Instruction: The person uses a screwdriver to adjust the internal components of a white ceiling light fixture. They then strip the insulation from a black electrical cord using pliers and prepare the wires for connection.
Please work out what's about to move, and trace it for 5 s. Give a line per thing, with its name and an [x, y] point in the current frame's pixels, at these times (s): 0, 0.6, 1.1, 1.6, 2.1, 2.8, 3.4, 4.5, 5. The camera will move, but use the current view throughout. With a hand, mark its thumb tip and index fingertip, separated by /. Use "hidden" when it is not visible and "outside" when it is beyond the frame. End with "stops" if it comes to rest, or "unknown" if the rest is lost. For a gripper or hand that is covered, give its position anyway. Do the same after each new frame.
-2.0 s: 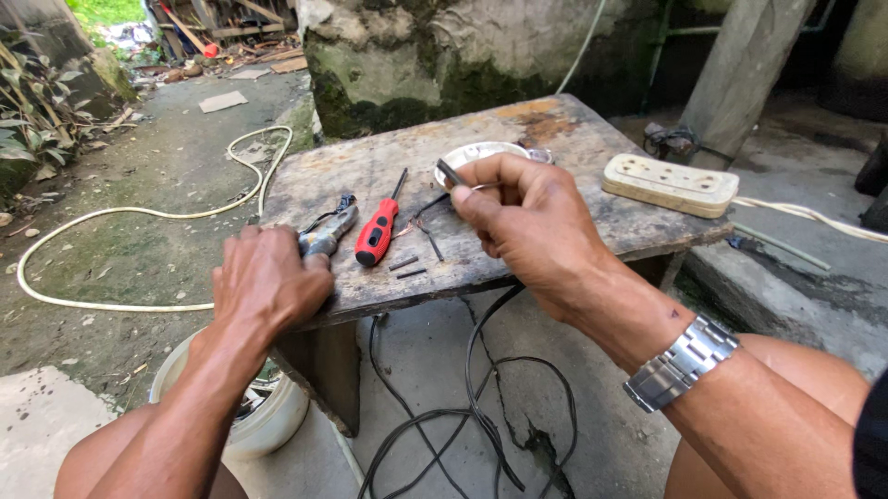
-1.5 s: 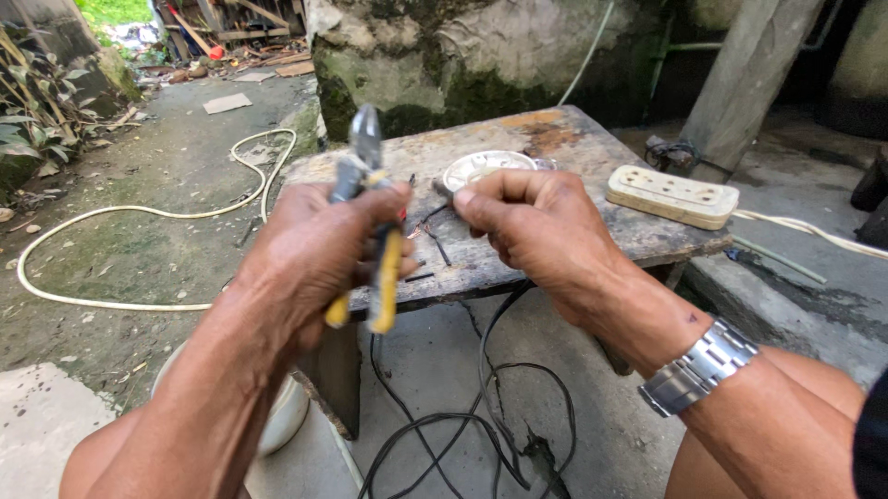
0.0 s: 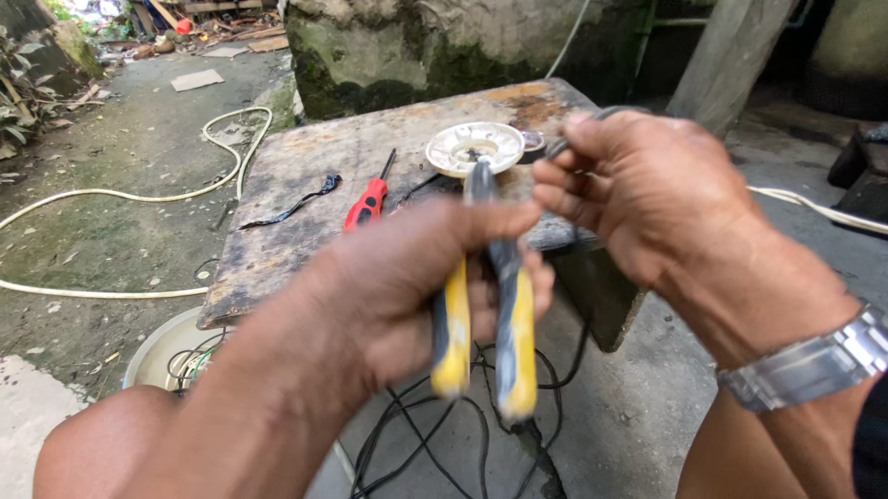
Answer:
yellow and grey pliers: [497, 256] [524, 284] [510, 284] [497, 285] [496, 286] [513, 271] [546, 236] [545, 196] [505, 254]
black electrical cord: [583, 333] [596, 288] [589, 290] [588, 288] [585, 288] [572, 327] [583, 252] [458, 400] [565, 244]
left hand: [532, 199]/[544, 217] [569, 293]/[549, 340] [532, 315]/[539, 326] [515, 325]/[498, 337] [513, 322]/[492, 319] [539, 316]/[529, 349] [563, 299]/[558, 333] [571, 228]/[576, 257] [513, 298]/[535, 323]
right hand: [578, 127]/[573, 136] [580, 123]/[574, 137] [572, 131]/[566, 150] [566, 139]/[560, 158] [555, 146]/[553, 168] [569, 146]/[528, 180] [609, 97]/[555, 142] [588, 69]/[587, 70] [543, 147]/[546, 163]

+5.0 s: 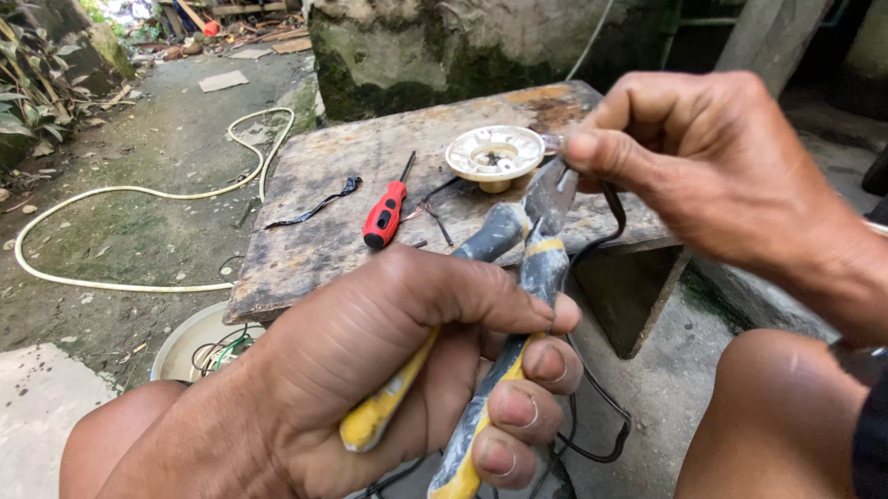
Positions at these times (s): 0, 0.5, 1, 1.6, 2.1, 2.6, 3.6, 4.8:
yellow and grey pliers: [534, 256] [532, 247] [519, 279] [516, 285] [448, 261] [436, 252] [440, 256] [456, 266]
black electrical cord: [594, 244] [573, 405] [563, 265] [580, 261] [551, 306] [556, 319] [532, 342] [506, 335]
left hand: [542, 303]/[564, 330] [567, 308]/[557, 363] [556, 330]/[548, 352] [554, 359]/[558, 382] [477, 313]/[476, 331] [461, 292]/[445, 315] [458, 298]/[447, 325] [473, 309]/[466, 335]
right hand: [574, 141]/[575, 158] [604, 64]/[568, 103] [556, 128]/[538, 155] [615, 83]/[599, 114] [599, 111]/[581, 137] [577, 129]/[563, 156] [560, 165]/[546, 184] [600, 155]/[572, 166]

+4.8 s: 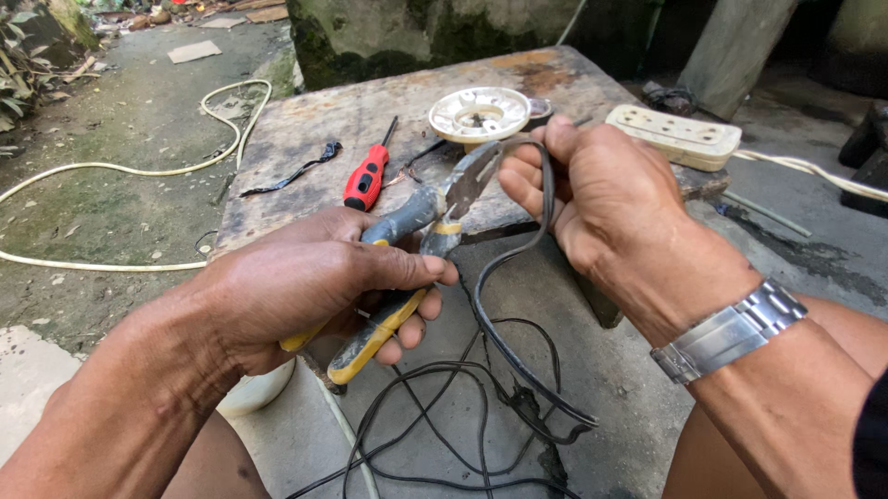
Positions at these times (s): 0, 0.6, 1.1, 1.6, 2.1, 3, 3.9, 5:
yellow and grey pliers: [425, 229] [433, 224] [440, 218] [429, 223] [404, 142] [374, 114] [411, 193] [428, 204]
black electrical cord: [479, 298] [503, 307] [509, 310] [514, 306] [486, 339] [473, 352] [492, 326] [488, 324]
left hand: [442, 268]/[437, 295] [441, 260]/[453, 281] [448, 248]/[444, 278] [440, 250]/[427, 288] [451, 155]/[457, 183] [424, 143]/[425, 154] [425, 224]/[447, 219] [452, 269]/[456, 239]
right hand: [563, 119]/[538, 131] [539, 129]/[535, 153] [559, 116]/[560, 150] [581, 104]/[578, 138] [503, 155]/[496, 205] [497, 157]/[472, 200] [522, 150]/[504, 176] [527, 114]/[506, 144]

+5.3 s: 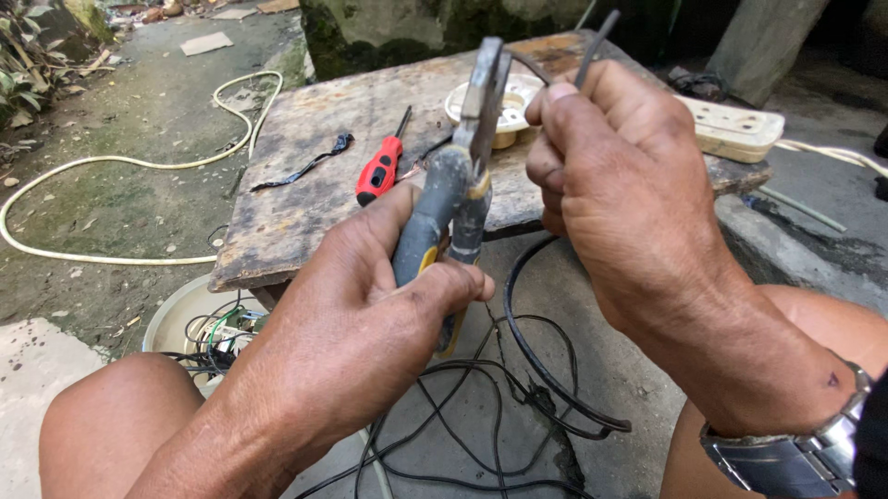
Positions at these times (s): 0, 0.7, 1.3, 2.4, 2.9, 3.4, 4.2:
yellow and grey pliers: [447, 201] [455, 220] [457, 209] [465, 168] [467, 178] [469, 195] [470, 221]
black electrical cord: [508, 305] [524, 324] [481, 319] [515, 283] [510, 295] [508, 305] [514, 320]
left hand: [476, 283]/[468, 226] [471, 281]/[460, 254] [496, 262]/[482, 236] [487, 237]/[475, 195] [484, 249]/[470, 213] [483, 262]/[465, 239] [469, 280]/[453, 273]
right hand: [556, 89]/[529, 124] [517, 148]/[504, 187] [559, 117]/[521, 139] [532, 100]/[512, 140] [532, 111]/[519, 156] [532, 126]/[522, 173] [526, 156]/[509, 201]

